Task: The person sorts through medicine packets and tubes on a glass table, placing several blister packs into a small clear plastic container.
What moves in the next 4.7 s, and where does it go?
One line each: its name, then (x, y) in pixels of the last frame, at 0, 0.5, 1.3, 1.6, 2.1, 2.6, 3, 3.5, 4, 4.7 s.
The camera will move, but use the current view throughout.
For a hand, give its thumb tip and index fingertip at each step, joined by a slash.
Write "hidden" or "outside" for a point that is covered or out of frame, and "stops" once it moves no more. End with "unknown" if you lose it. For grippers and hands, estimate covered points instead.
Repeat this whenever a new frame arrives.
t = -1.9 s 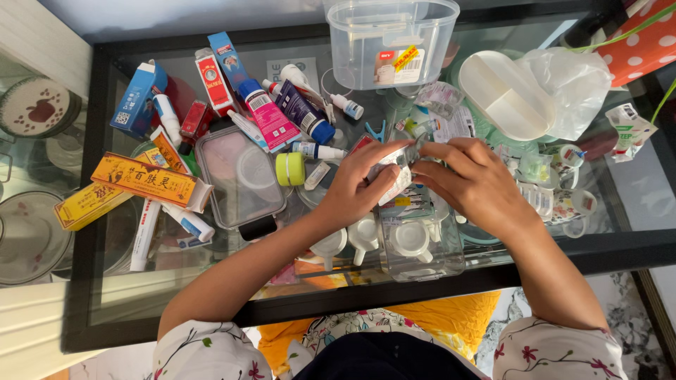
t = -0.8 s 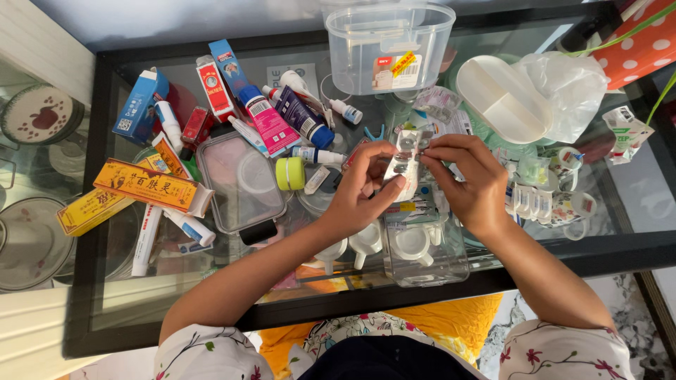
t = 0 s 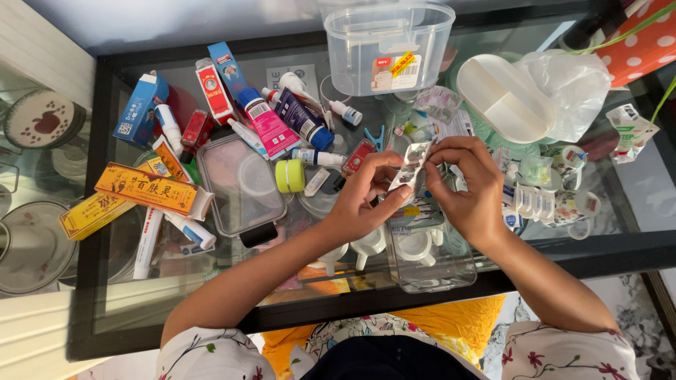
silver blister pack of capsules: (412, 167) (411, 170) (403, 163) (397, 156) (400, 164) (410, 168) (406, 164) (417, 159) (402, 199) (410, 169)
small clear plastic container: (430, 234) (430, 234) (430, 234) (430, 234) (430, 234) (430, 234) (430, 234) (430, 234) (421, 233) (424, 219)
left hand: (406, 194)/(401, 162) (404, 191)/(397, 161) (394, 180)/(381, 151) (391, 178)/(377, 149) (402, 191)/(386, 174) (406, 197)/(392, 185) (402, 191)/(386, 174) (392, 182)/(390, 156) (376, 174)/(389, 168) (391, 191)/(395, 185)
right hand: (429, 166)/(433, 158) (436, 160)/(445, 152) (480, 118)/(472, 117) (473, 134)/(461, 119) (408, 182)/(411, 164) (417, 181)/(418, 169) (427, 176)/(426, 170) (437, 168)/(452, 129) (414, 218)/(394, 194) (456, 133)/(464, 110)

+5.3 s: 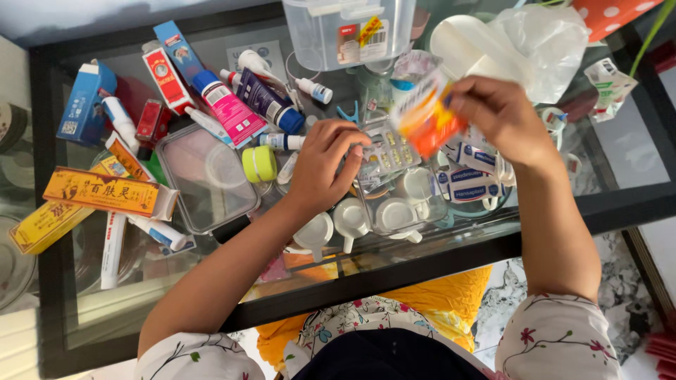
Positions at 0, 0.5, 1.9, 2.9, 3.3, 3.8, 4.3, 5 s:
orange Decolgen packet: (428, 114) (391, 194) (404, 203) stops
small zip bag of white pills: hidden (478, 128) (514, 86) (389, 180) (390, 194) (388, 191) (391, 195) (396, 197)
right hand: (454, 100)/(450, 101) (421, 205)/(406, 195) (524, 88)/(522, 81) (418, 180)/(389, 167) (394, 195)/(382, 169) (385, 223)/(375, 206) (387, 228)/(381, 222) (393, 209)/(384, 196)

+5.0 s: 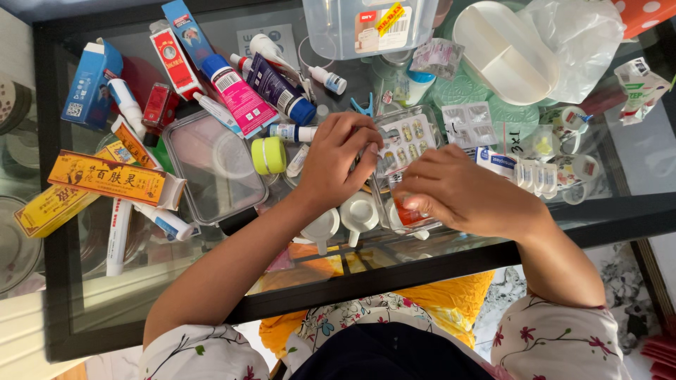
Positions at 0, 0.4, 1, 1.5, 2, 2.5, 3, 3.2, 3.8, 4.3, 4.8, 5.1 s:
small clear plastic container: (411, 169) (411, 169) (411, 169) (411, 169) (411, 169) (418, 171) (422, 193) (423, 193) (409, 163) stops
small zip bag of yellow pills: (528, 138) (528, 138) (529, 136) (481, 141) (436, 201) (436, 224) (436, 224) (436, 224) (436, 224) hidden hidden hidden
pink and white medicine strip: (436, 57) (436, 57) (436, 57) (436, 57) (436, 57) (436, 57) (434, 63) (443, 81) (442, 141) (408, 196) (415, 189) (415, 189)
left hand: (374, 148)/(376, 145) (377, 150)/(376, 149) (382, 149)/(380, 148) (380, 148)/(380, 147) (379, 148)/(377, 148) (378, 148)/(384, 130) (387, 166)/(393, 149) (386, 167)/(392, 151) (368, 140)/(374, 123) (371, 142)/(377, 127) stops
right hand: (405, 208)/(396, 194) (436, 178)/(425, 189) (525, 134)/(531, 118) (501, 123)/(516, 110) (436, 212)/(425, 198) (470, 110)/(468, 99) (440, 97)/(438, 76) (438, 103)/(451, 83) (465, 119)/(458, 104) (410, 200)/(407, 188) (463, 129)/(472, 90) (476, 113)/(478, 97)

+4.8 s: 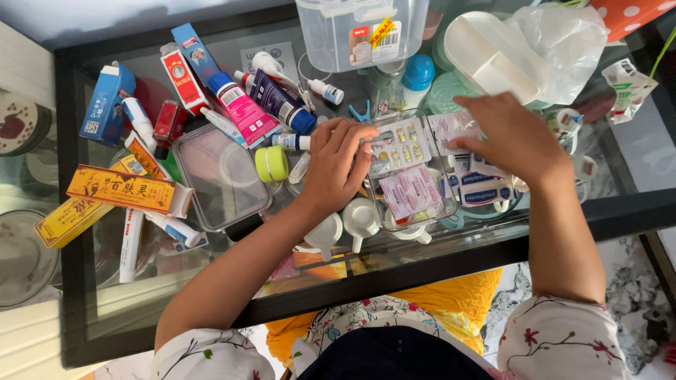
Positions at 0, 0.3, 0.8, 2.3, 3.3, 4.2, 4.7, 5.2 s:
silver and blue medicine strip: (453, 132) (449, 130) (445, 170) (402, 205) stops
blister strip of orange tablets: hidden hidden hidden (449, 133) (397, 203) (375, 206) (379, 198) (381, 197)
left hand: (367, 150)/(373, 133) (367, 150)/(371, 132) (366, 150)/(370, 133) (369, 170)/(365, 171) (363, 183)/(363, 185) (359, 181)/(362, 182) (366, 187)/(366, 184) (369, 191)/(367, 188)
right hand: (453, 134)/(460, 98) (463, 119)/(465, 104) (441, 183)/(442, 171) (452, 135)/(451, 111) (435, 220)/(409, 216) (388, 231)/(370, 215) (383, 227)/(381, 221) (388, 242)/(388, 231)

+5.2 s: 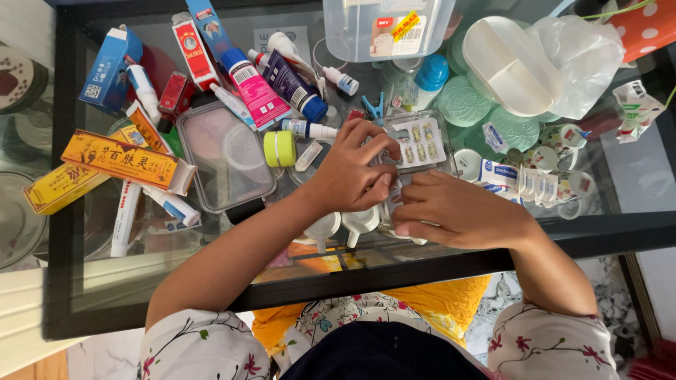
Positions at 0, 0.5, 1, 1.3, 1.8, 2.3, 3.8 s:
small clear plastic container: (418, 171) (418, 171) (422, 166) (425, 162) (425, 158) (423, 165) (412, 198)
silver and blue medicine strip: (431, 199) (431, 199) (431, 199) (431, 199) (431, 199) (441, 205) (407, 147)
blister strip of orange tablets: (397, 190) (419, 184) (437, 176) (437, 176) (433, 170) (431, 182) (397, 95)
left hand: (386, 183)/(383, 180) (388, 181)/(391, 173) (407, 221)/(434, 196) (425, 209)/(427, 189) (424, 204)/(421, 172) (421, 193)/(411, 175) (391, 127)/(381, 112)
right hand: (402, 236)/(401, 225) (451, 206)/(439, 196) (525, 141)/(527, 125) (543, 154)/(553, 140) (508, 169)/(515, 138) (503, 163)/(509, 132) (408, 210)/(404, 187)

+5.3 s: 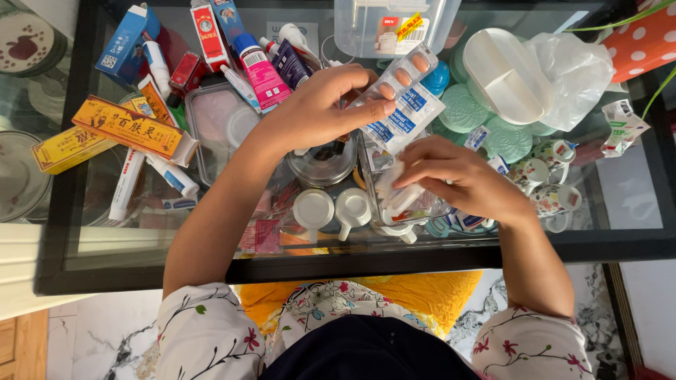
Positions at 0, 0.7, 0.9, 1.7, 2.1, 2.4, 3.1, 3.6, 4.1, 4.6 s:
pink and white medicine strip: (402, 194) (391, 205) (389, 205) (388, 204) (412, 203) hidden hidden hidden hidden hidden
silver and blue medicine strip: (402, 117) (400, 118) (400, 118) (395, 140) (395, 174) (401, 193) (408, 196) stops
blister strip of orange tablets: (398, 79) (396, 82) (397, 81) (399, 106) (408, 143) (408, 164) (400, 169) (397, 166) (406, 174) (403, 169)
left hand: (389, 109)/(382, 101) (390, 111)/(374, 110) (389, 112)/(373, 110) (388, 134)/(371, 128) (393, 171)/(371, 155) (394, 182)/(402, 159) (398, 179)/(403, 156) (373, 174)/(371, 146) (390, 205)/(402, 148) (395, 184)/(398, 119)
right hand: (412, 191)/(396, 185) (401, 206)/(390, 186) (400, 218)/(390, 201) (399, 220)/(375, 204) (440, 194)/(428, 180) (442, 174)/(441, 162) (418, 203)/(414, 192) (425, 182)/(417, 167) (417, 189)/(417, 176) (431, 176)/(425, 173)

